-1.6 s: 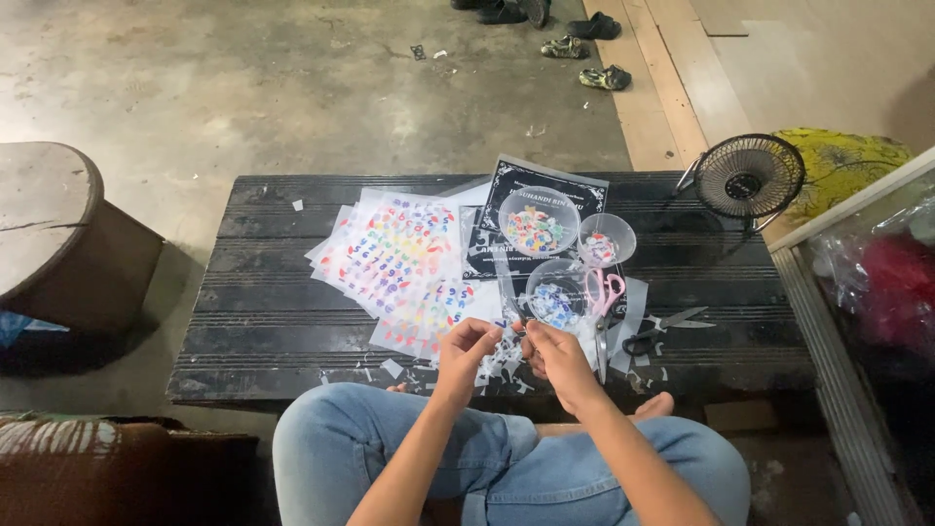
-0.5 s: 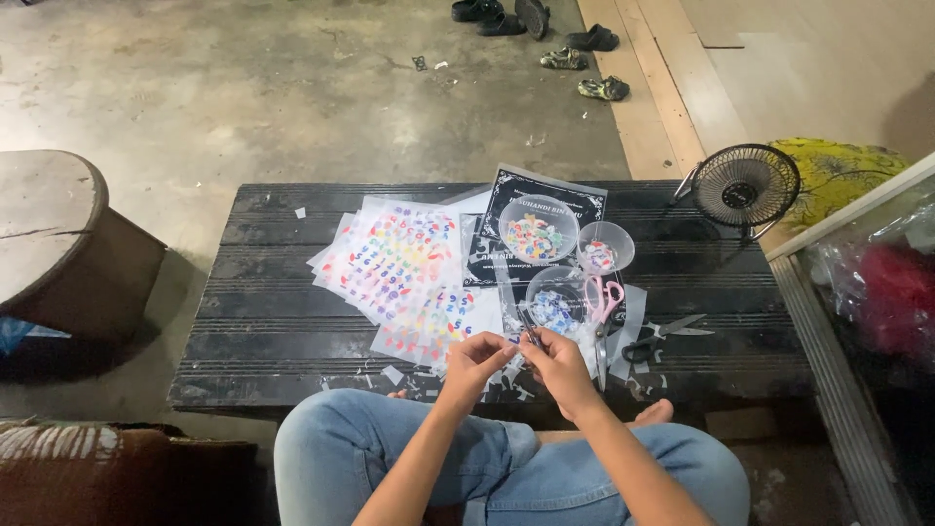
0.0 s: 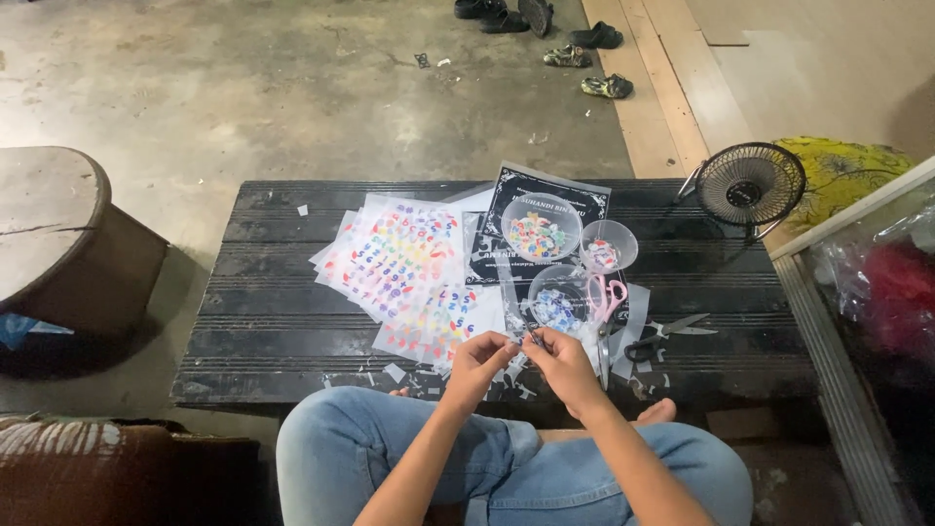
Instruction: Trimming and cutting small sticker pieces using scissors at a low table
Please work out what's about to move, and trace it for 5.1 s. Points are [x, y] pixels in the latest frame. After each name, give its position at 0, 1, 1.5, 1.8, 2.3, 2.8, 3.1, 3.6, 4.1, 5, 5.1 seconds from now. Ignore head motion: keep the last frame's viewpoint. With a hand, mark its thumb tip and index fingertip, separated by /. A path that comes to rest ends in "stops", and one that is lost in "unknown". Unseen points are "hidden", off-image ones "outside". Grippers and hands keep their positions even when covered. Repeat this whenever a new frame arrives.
small dark thread snips: [538, 338] [514, 332] stops
small blue sticker piece: [520, 342] [503, 329] stops
left hand: [513, 349]/[514, 352] [498, 333]/[498, 334] [500, 336]/[502, 334] stops
right hand: [525, 339]/[522, 350] [524, 338]/[511, 334] [518, 341]/[504, 332] [523, 340]/[510, 331] [522, 341]/[509, 334] [523, 342]/[507, 353] [525, 344]/[507, 342] [525, 343]/[508, 336] stops

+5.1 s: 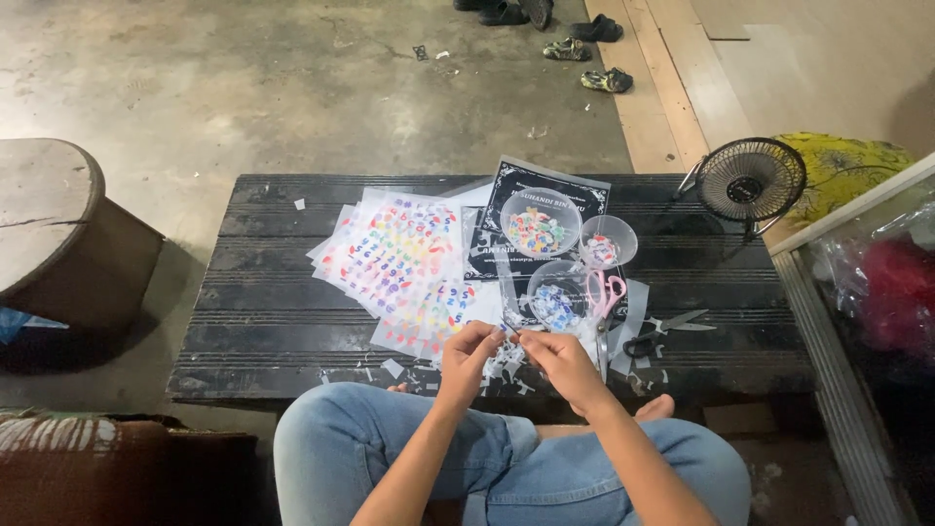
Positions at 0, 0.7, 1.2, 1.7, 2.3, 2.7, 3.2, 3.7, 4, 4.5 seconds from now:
small dark thread snips: [516, 335] [537, 335] [541, 333] [542, 330] [515, 347] [513, 348] [517, 347] [518, 347] [515, 346] [542, 344]
small blue sticker piece: [504, 332] [515, 337] [518, 337] [522, 345] [506, 330] [507, 333] [512, 337] [510, 335] [505, 332] [523, 347]
left hand: [497, 334]/[503, 337] [510, 343]/[511, 346] [509, 344]/[512, 348] [517, 349]/[517, 352] [499, 337]/[502, 337] [502, 340]/[505, 340] [506, 344]/[508, 345] [505, 344]/[506, 347] [502, 341]/[502, 345] [514, 353]/[514, 360]
right hand: [525, 339]/[513, 333] [520, 342]/[517, 344] [526, 333]/[527, 346] [527, 335]/[527, 345] [524, 357]/[508, 352] [520, 358]/[503, 357] [520, 356]/[504, 349] [523, 355]/[508, 355] [523, 356]/[507, 357] [529, 353]/[523, 350]

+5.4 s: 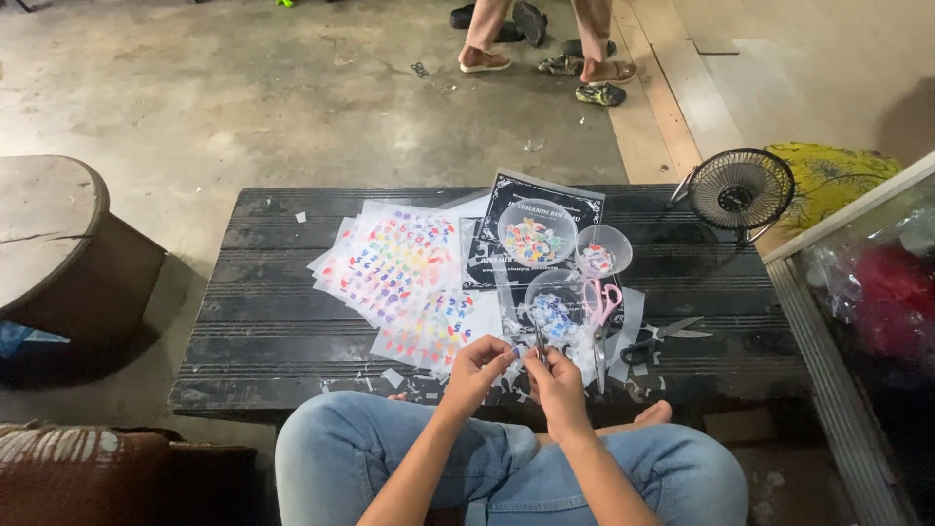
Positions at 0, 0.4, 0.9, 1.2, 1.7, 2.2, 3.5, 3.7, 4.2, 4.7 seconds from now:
small dark thread snips: [541, 348] [529, 347] [509, 350] stops
small blue sticker piece: [517, 351] [498, 334] [496, 334] [498, 336] [499, 335] [500, 335] stops
left hand: [509, 357]/[510, 359] [493, 341]/[496, 342] [491, 339]/[495, 341] [493, 340]/[496, 341] [495, 340]/[497, 343] [495, 339]/[497, 341] [496, 341]/[498, 343] stops
right hand: [530, 360]/[525, 361] [538, 352]/[517, 342] [516, 364]/[502, 356] [515, 364]/[500, 357] [518, 363]/[502, 360] [517, 363]/[502, 359] [519, 364]/[504, 359] [520, 363]/[505, 357] stops

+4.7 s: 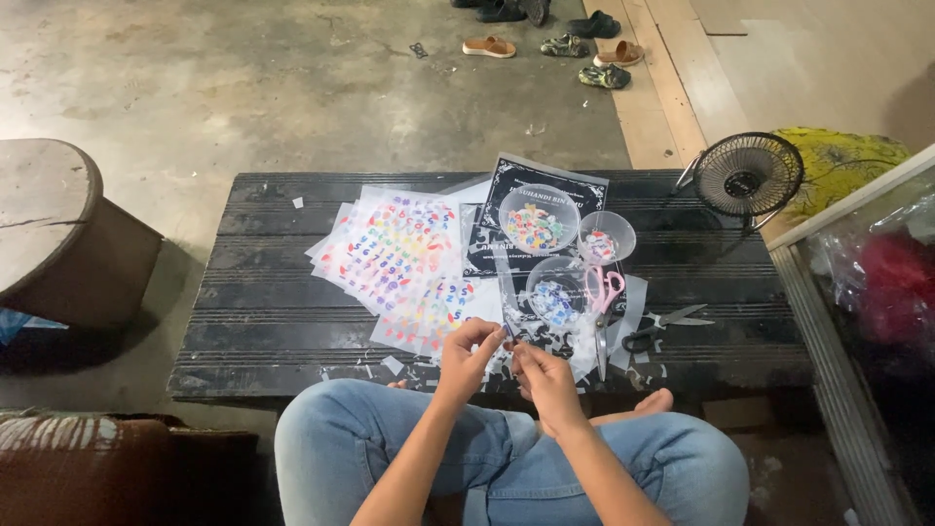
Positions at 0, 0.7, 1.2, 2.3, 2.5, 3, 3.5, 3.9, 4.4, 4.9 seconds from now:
small dark thread snips: [513, 342] [509, 342] [509, 350] [517, 343] [527, 345] [541, 343] [540, 342] [542, 341] [515, 337] [504, 344]
small blue sticker piece: [505, 330] [499, 333] [499, 343] [499, 341] [501, 337] [516, 350] [520, 356] [520, 352] [487, 318] [493, 325]
left hand: [499, 336]/[502, 337] [492, 338]/[496, 343] [491, 347]/[499, 346] [492, 346]/[498, 348] [495, 342]/[499, 344] [506, 353]/[510, 357] [512, 365]/[513, 365] [508, 358]/[514, 360] [479, 325]/[485, 329] [489, 333]/[491, 334]
right hand: [522, 355]/[508, 344] [521, 353]/[507, 347] [521, 355]/[505, 363] [525, 342]/[517, 363] [515, 352]/[514, 356] [526, 346]/[525, 353] [526, 348]/[523, 355] [528, 346]/[525, 351] [522, 349]/[503, 348] [512, 359]/[496, 359]

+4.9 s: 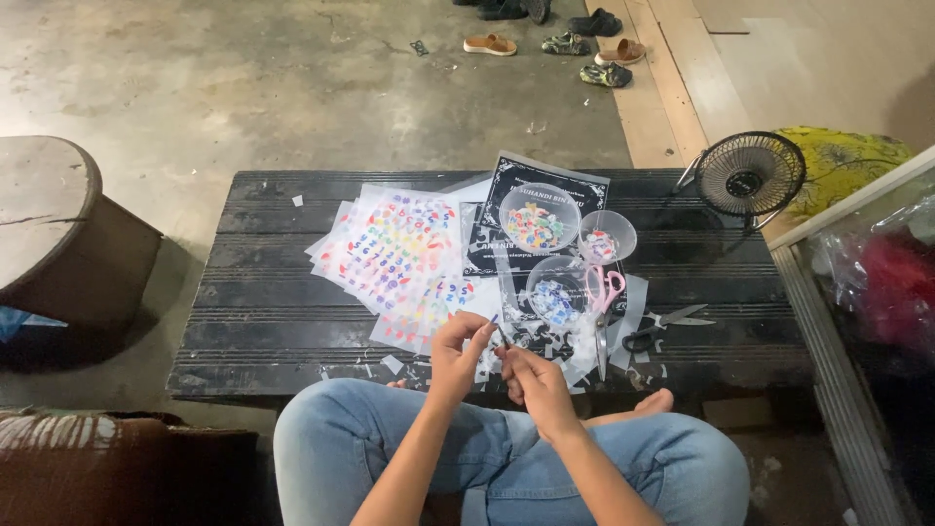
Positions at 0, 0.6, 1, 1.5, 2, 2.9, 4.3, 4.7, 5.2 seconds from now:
small blue sticker piece: [494, 323] [498, 324] [498, 324] [496, 324] [493, 329] [495, 339] stops

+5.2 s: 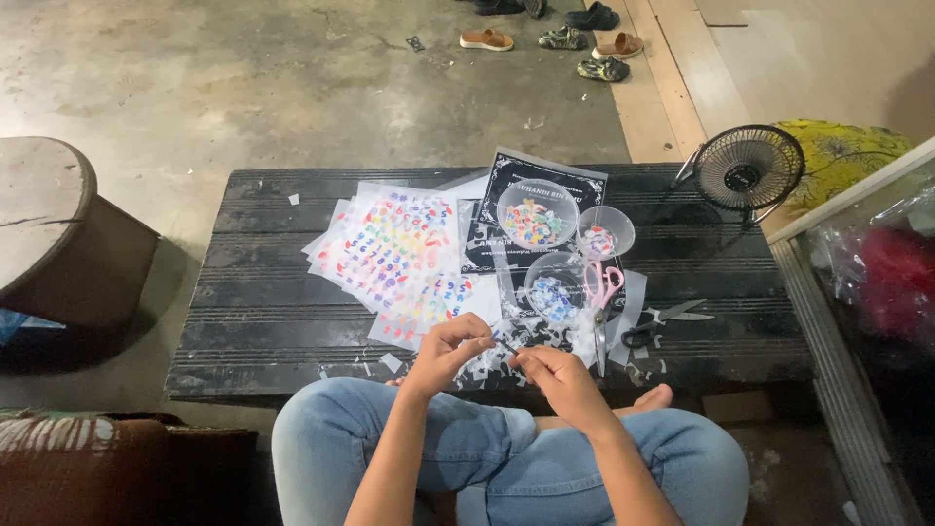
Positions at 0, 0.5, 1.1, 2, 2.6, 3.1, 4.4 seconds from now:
small dark thread snips: [511, 351] [515, 343] [528, 345] [535, 339] [535, 339] [510, 340] [509, 341]
small blue sticker piece: [497, 339] [498, 341] [508, 355] [515, 342] [513, 342] [499, 324] [497, 323]
left hand: [488, 344]/[490, 348] [490, 341]/[496, 345] [501, 362]/[507, 367] [505, 346]/[508, 350] [504, 342]/[508, 346] [493, 331]/[495, 335] [491, 328]/[495, 330]

